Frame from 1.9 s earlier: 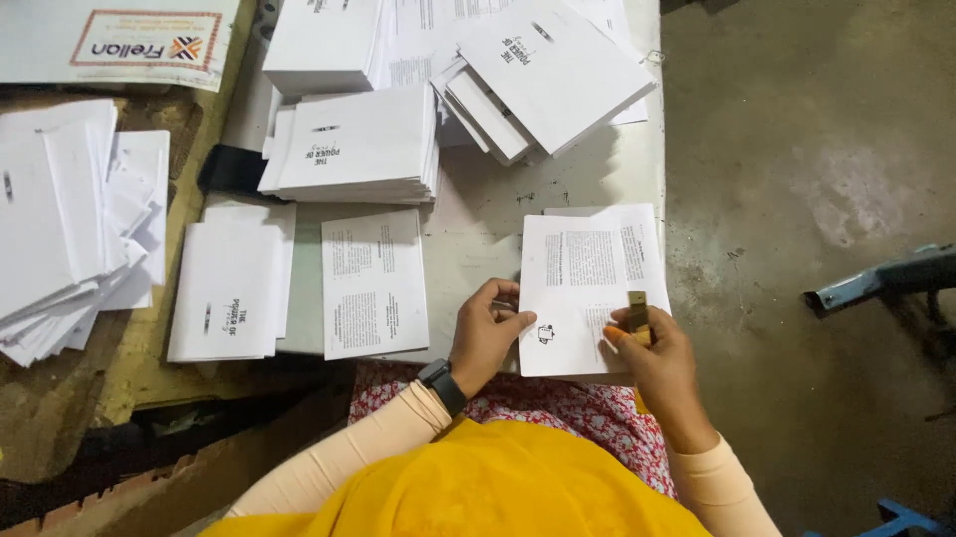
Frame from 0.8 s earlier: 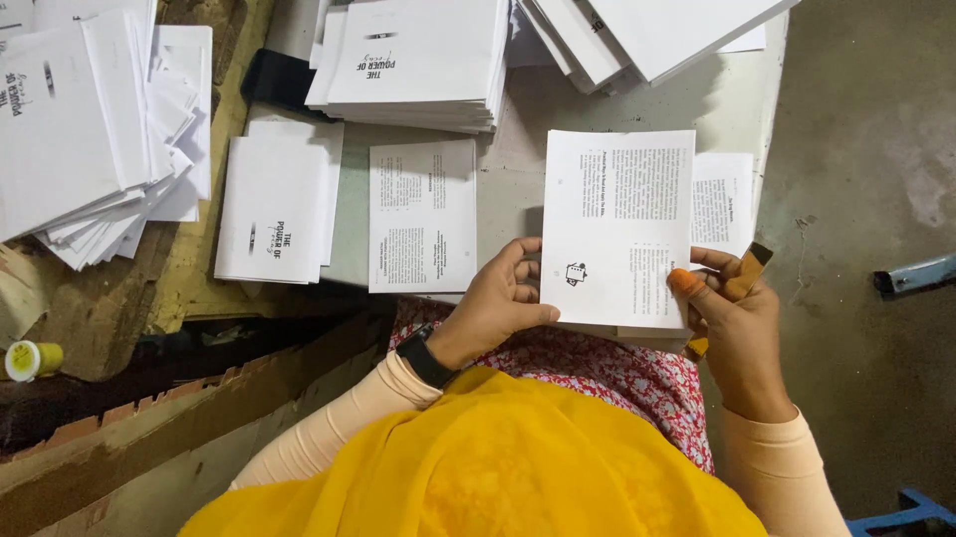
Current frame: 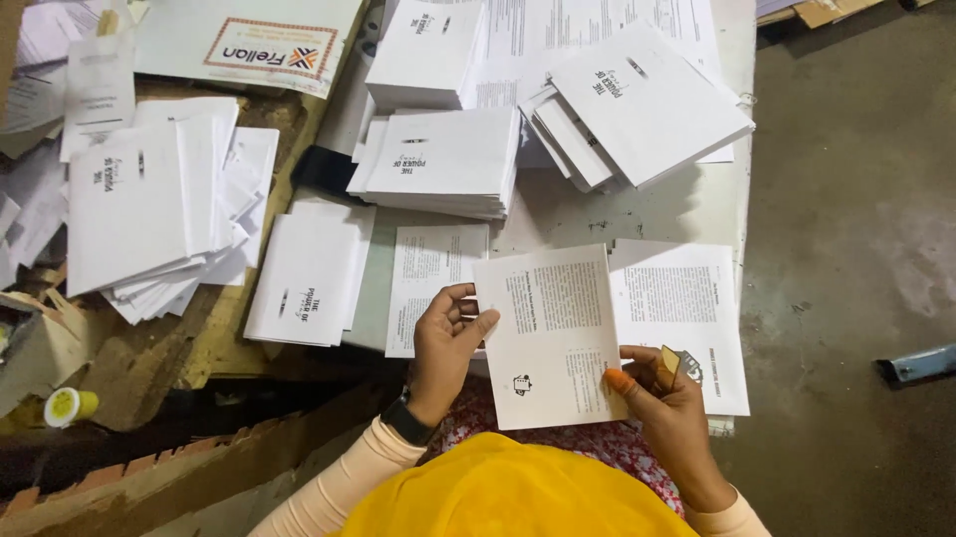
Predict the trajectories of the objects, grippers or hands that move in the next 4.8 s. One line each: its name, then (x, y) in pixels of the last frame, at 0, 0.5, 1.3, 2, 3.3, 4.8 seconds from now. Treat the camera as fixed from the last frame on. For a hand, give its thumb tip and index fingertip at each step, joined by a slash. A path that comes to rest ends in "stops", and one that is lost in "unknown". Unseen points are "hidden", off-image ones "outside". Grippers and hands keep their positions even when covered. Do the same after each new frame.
folded printed sheet with small illustration: (553, 337) (544, 339) (545, 336) (548, 337) (547, 330) (518, 308)
flat yellow-brown folding stick: (666, 371) (657, 372) (656, 367) (656, 370) (660, 371) (638, 320)
left hand: (495, 316)/(482, 293) (485, 322)/(470, 299) (485, 323)/(479, 311) (497, 335)/(496, 321) (504, 344)/(473, 362) (420, 321)/(430, 323)
right hand: (614, 379)/(616, 354) (606, 376)/(606, 353) (607, 374)/(608, 350) (607, 375)/(609, 352) (626, 363)/(615, 359) (594, 316)/(598, 301)

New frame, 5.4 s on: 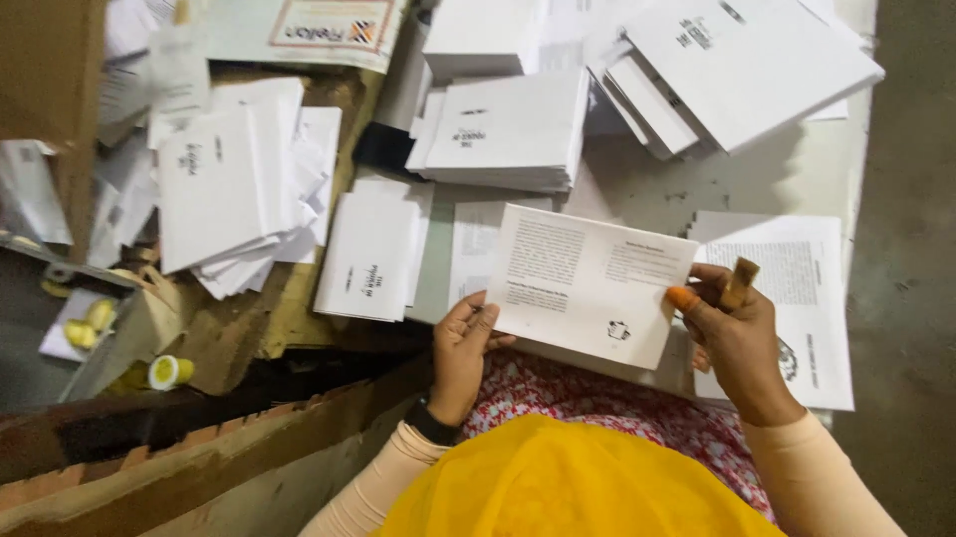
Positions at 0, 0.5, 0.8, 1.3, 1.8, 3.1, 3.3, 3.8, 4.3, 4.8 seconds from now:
folded printed sheet with small illustration: (589, 286) (585, 284) (587, 286) (599, 297) (521, 257) (551, 265) (540, 264) (543, 262) (553, 269) (557, 270)
flat yellow-brown folding stick: (732, 297) (729, 317) (731, 320) (716, 321) (676, 344) (667, 330) (652, 342) (656, 343) (664, 335) (667, 337)
left hand: (491, 311)/(490, 296) (493, 305)/(497, 295) (495, 307)/(496, 293) (568, 339)/(595, 299) (472, 276)/(481, 289) (484, 292)/(483, 278) (476, 291)/(479, 286) (477, 286)/(483, 275) (455, 291)/(471, 277) (457, 295)/(467, 291)
right hand: (675, 291)/(681, 273) (688, 286)/(680, 277) (684, 298)/(680, 283) (665, 298)/(665, 284) (634, 312)/(622, 296) (627, 306)/(629, 291) (604, 334)/(612, 299) (610, 336)/(616, 297) (615, 340)/(624, 307) (618, 341)/(628, 307)

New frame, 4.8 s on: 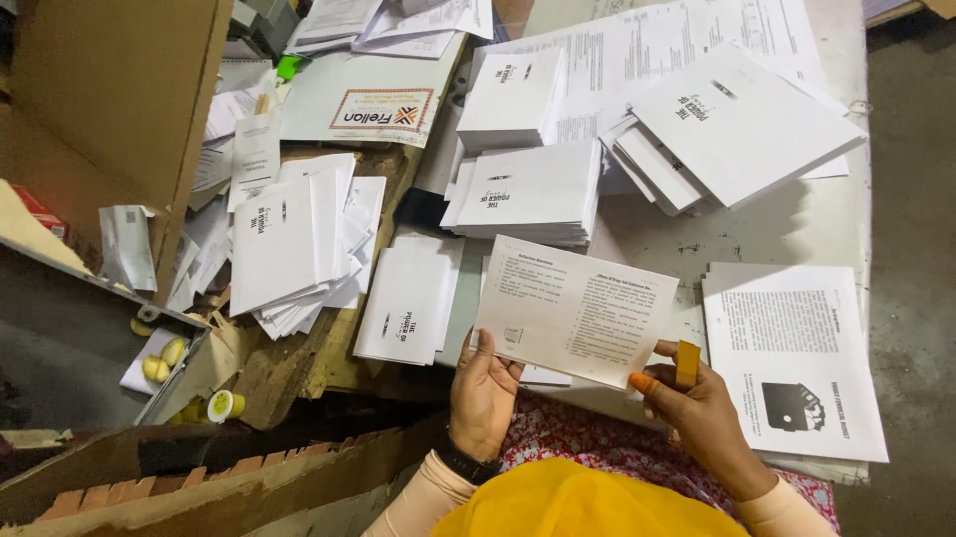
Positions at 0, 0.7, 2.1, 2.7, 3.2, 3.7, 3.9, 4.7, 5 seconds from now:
folded printed sheet with small illustration: (575, 310) (574, 312) (575, 316) (578, 317) (580, 318) (584, 321) (584, 318) (607, 323) (608, 319)
flat yellow-brown folding stick: (686, 376) (686, 376) (687, 379) (688, 381) (688, 382) (689, 387) (691, 386) (703, 388) (702, 388)
left hand: (482, 332)/(492, 329) (484, 333)/(493, 324) (486, 333)/(491, 322) (489, 336)/(491, 330) (488, 336)/(494, 328) (496, 336)/(496, 333) (508, 331)/(508, 322) (598, 375)/(606, 347) (603, 372)/(605, 356)
right hand: (637, 380)/(647, 347) (639, 380)/(649, 349) (638, 382)/(644, 351) (640, 385)/(649, 353) (641, 385)/(650, 356) (643, 390)/(656, 361) (646, 391)/(658, 357) (647, 407)/(686, 348) (646, 401)/(689, 347)

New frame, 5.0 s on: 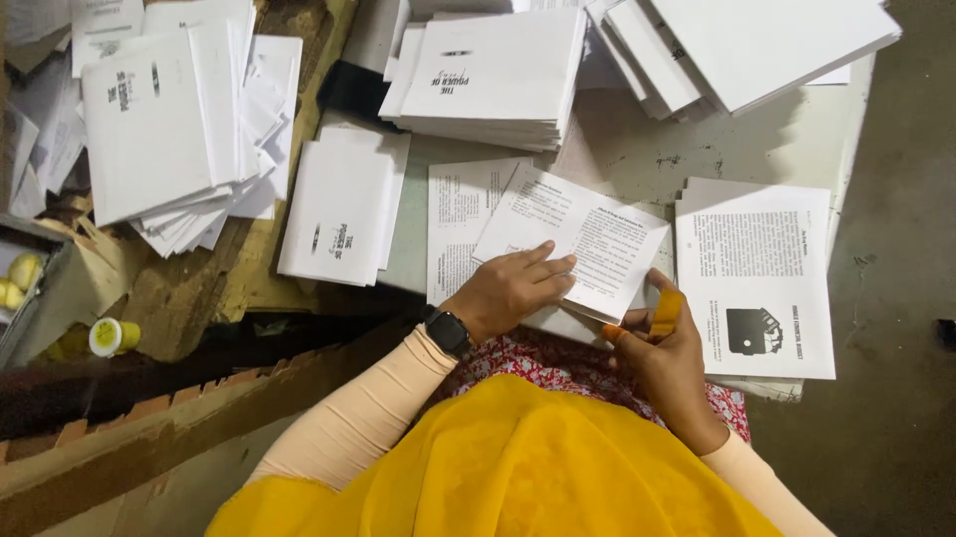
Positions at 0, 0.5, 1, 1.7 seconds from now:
flat yellow-brown folding stick: (663, 319) (659, 317) (654, 314) (633, 318)
left hand: (562, 300)/(566, 283) (589, 307)/(587, 297) (596, 302)/(588, 299) (567, 303)/(579, 293)

